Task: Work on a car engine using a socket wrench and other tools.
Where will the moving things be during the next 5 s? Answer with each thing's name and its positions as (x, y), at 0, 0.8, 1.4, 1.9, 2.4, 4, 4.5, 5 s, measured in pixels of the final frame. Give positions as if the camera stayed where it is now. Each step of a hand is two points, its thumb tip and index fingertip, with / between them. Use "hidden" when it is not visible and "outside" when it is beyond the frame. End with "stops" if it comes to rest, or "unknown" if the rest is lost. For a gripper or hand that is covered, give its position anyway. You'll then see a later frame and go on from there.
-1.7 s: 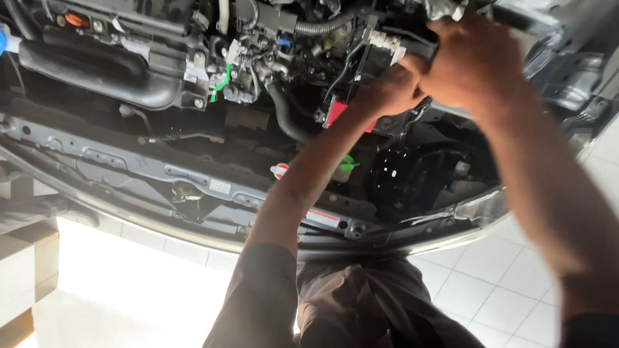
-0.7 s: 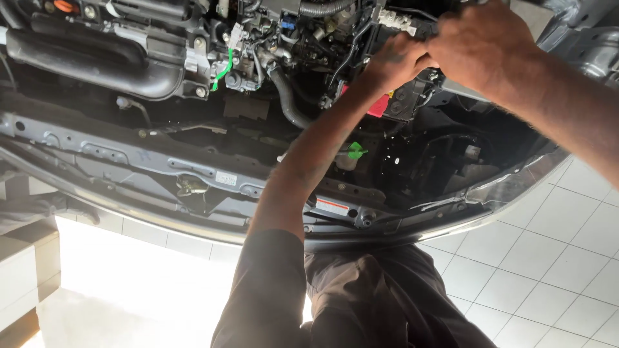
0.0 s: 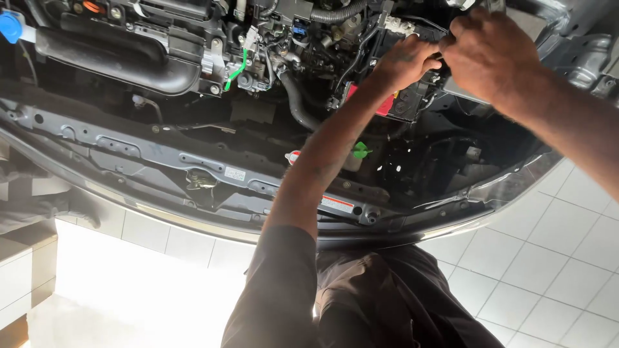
flat metal tool with brown handle: hidden hidden (441, 34) (459, 16) (459, 13) (424, 17) hidden hidden
silver wrench: (495, 6) outside (504, 39) (510, 73) (513, 64) hidden hidden hidden
left hand: (441, 65)/(441, 48) (444, 61)/(441, 41) (433, 57)/(420, 46) (442, 44)/(437, 26) (441, 40)/(432, 33) (442, 39)/(435, 33) (438, 50)/(432, 55) (435, 46)/(433, 35)
right hand: (467, 54)/(466, 44) (451, 64)/(462, 47) (449, 57)/(466, 20) (456, 35)/(467, 12) (465, 29)/(462, 11) unknown

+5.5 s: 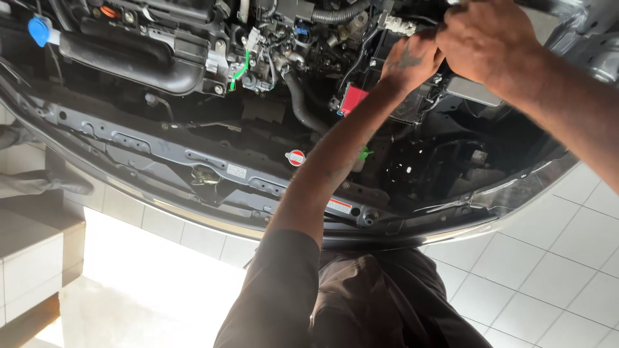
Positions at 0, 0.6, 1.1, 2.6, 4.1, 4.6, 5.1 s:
flat metal tool with brown handle: hidden hidden (435, 18) (456, 4) hidden hidden hidden
left hand: (443, 45)/(435, 43) (440, 41)/(434, 29) (441, 46)/(430, 31) (441, 30)/(438, 20) (447, 34)/(443, 31) (451, 24)/(447, 16) (454, 29)/(449, 15)
right hand: (467, 48)/(474, 42) (453, 36)/(463, 26) (450, 54)/(445, 24) (457, 21)/outside unknown

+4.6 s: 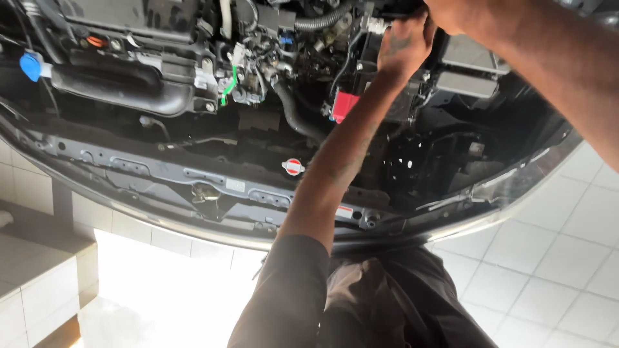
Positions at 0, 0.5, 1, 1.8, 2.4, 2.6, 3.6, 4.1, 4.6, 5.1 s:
flat metal tool with brown handle: hidden hidden hidden hidden (431, 18) outside (285, 93) (271, 161) (284, 174) (293, 164)
silver wrench: hidden hidden hidden hidden (491, 60) (489, 59) (481, 45) outside hidden hidden
left hand: (430, 25)/(425, 17) (434, 29)/(428, 16) (427, 33)/(422, 27) (422, 30)/(416, 20) (429, 30)/(423, 17) (426, 27)/(419, 18) (305, 104)/(314, 96) (286, 163)/(295, 161) (298, 176)/(306, 174) (297, 177)/(307, 179)

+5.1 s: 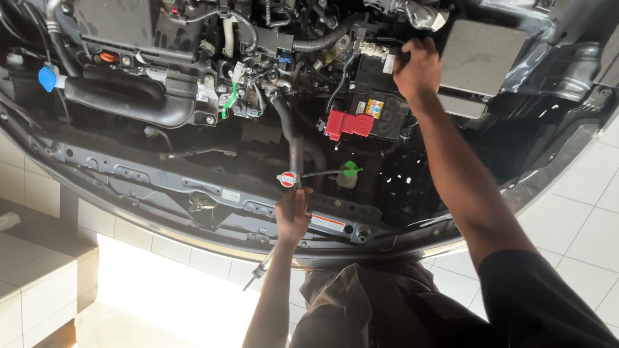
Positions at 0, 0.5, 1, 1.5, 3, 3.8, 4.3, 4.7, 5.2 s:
flat metal tool with brown handle: (297, 174) (301, 182) (303, 180) (313, 183) (322, 177) (324, 178) (320, 179) stops
black battery cell cap: (404, 58) (424, 51) (468, 40) stops
black battery cell cap: hidden hidden (402, 58) (403, 61) (459, 71) (475, 51) stops
left hand: (300, 188)/(310, 190) (302, 200)/(310, 202) (304, 202)/(312, 204) (314, 204)/(321, 206) (321, 201)/(328, 204) (322, 201)/(328, 205) (318, 202)/(324, 204) stops
right hand: (394, 59)/(402, 49) (408, 60)/(415, 38) (453, 51)/(468, 34) (390, 77)/(402, 62) (441, 73)/(450, 60) (383, 78)/(398, 74) (391, 75)/(394, 68) (393, 81)/(398, 74) (390, 81)/(396, 72)

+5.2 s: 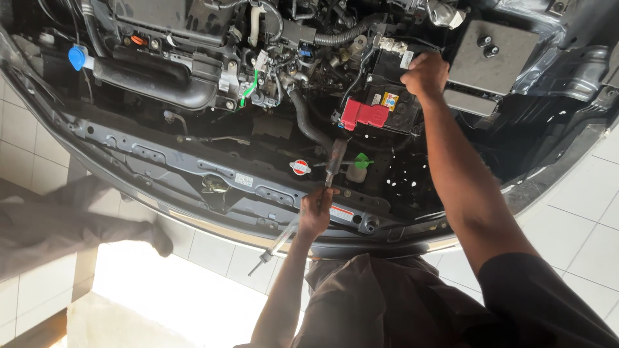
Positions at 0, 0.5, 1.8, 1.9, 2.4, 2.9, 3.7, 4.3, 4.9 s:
black battery cell cap: (417, 62) (418, 63) (504, 75) (499, 68) stops
black battery cell cap: hidden hidden (398, 122) (398, 122) (401, 123) (397, 125) (395, 123) (434, 114) (519, 52)
right hand: (407, 80)/(413, 73) (411, 75)/(419, 70) (495, 69)/(511, 56) (480, 74)/(501, 61) (395, 124)/(404, 119) (390, 126)/(400, 116) (391, 124)/(400, 115) (428, 112)/(432, 102) (516, 58)/(520, 42)

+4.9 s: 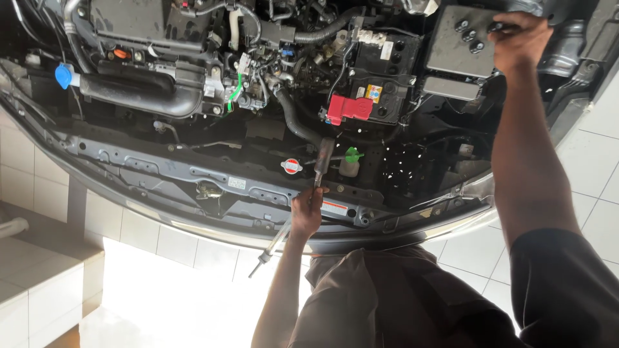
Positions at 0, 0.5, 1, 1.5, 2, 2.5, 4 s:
black battery cell cap: hidden (388, 100) (387, 96) (387, 97) (407, 92) (385, 101) (450, 42)
right hand: (494, 34)/(497, 18) (395, 96)/(393, 95) (381, 98)/(390, 87) (378, 102)/(391, 85) (401, 92)/(402, 82) (381, 102)/(384, 88) (384, 86)/(393, 84)

